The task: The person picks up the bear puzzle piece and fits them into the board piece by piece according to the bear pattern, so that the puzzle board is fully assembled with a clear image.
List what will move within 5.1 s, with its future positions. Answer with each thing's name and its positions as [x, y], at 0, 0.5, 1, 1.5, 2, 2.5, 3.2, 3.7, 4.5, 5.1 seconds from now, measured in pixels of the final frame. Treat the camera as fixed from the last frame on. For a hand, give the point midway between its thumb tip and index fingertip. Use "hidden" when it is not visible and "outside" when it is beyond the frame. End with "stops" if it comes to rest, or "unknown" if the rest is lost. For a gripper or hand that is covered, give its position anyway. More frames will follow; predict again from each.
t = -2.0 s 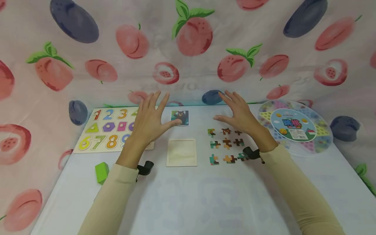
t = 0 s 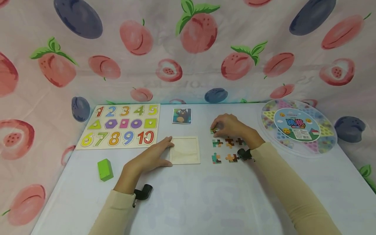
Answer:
green corner puzzle piece: [214, 130] [210, 130] [198, 130] [187, 134] [182, 140] [178, 141] stops
right hand: [214, 133] [210, 130] [199, 130] [188, 134] [184, 141] [180, 142] [180, 143] [181, 143] [186, 138] [205, 129]

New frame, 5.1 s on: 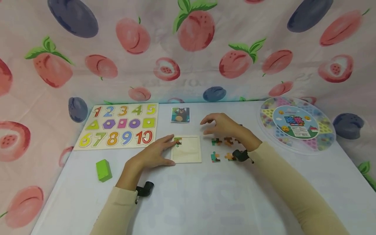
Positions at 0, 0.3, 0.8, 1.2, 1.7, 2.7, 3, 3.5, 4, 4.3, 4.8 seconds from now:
bear face puzzle piece: [227, 129] [227, 129] [227, 129] [228, 127] [228, 126] [224, 125] [219, 124] [206, 126] [193, 134] [187, 136] [185, 139]
right hand: [203, 128] [214, 127] [224, 126] [226, 128] [225, 129] [222, 128] [216, 126] [205, 127] [191, 136] [186, 138] [184, 141]

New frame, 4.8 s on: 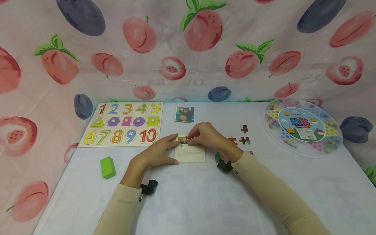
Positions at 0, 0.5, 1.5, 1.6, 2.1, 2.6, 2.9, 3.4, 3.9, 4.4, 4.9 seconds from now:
right hand: [189, 141] [189, 142] [189, 141] [189, 142] [192, 138] [209, 126] [221, 121] [236, 121] [242, 126] [242, 127] [242, 130]

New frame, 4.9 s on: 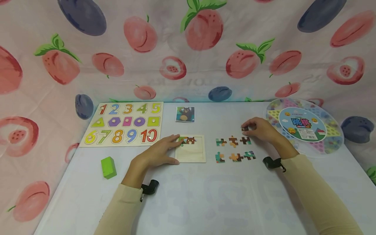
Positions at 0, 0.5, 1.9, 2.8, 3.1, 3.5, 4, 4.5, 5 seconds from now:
dark purple corner puzzle piece: [245, 128] [244, 126] [215, 129] [199, 138] stops
right hand: [243, 130] [241, 128] [214, 130] [198, 140] stops

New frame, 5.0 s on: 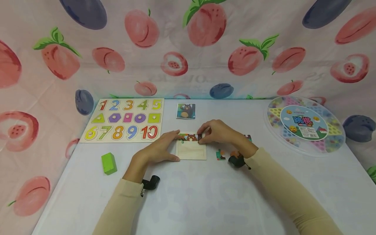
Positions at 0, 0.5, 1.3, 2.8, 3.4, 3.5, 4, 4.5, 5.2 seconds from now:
teal and brown edge puzzle piece: [221, 140] [221, 140] [222, 139] [206, 137] [191, 144] [188, 145] [184, 144] stops
right hand: [200, 138] [214, 133] [221, 139] [207, 139] [192, 143] [190, 144] [186, 144] stops

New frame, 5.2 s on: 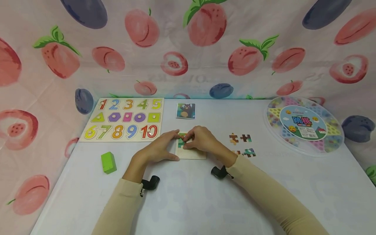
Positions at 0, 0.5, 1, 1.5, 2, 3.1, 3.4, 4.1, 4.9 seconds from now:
tan and brown center puzzle piece: [234, 138] [234, 138] [234, 138] [234, 138] [234, 137] [232, 136] [227, 132] [209, 134] [191, 141]
right hand: [184, 145] [184, 145] [191, 138] [220, 127] [234, 137] [231, 138] [229, 135] [210, 136] [192, 143]

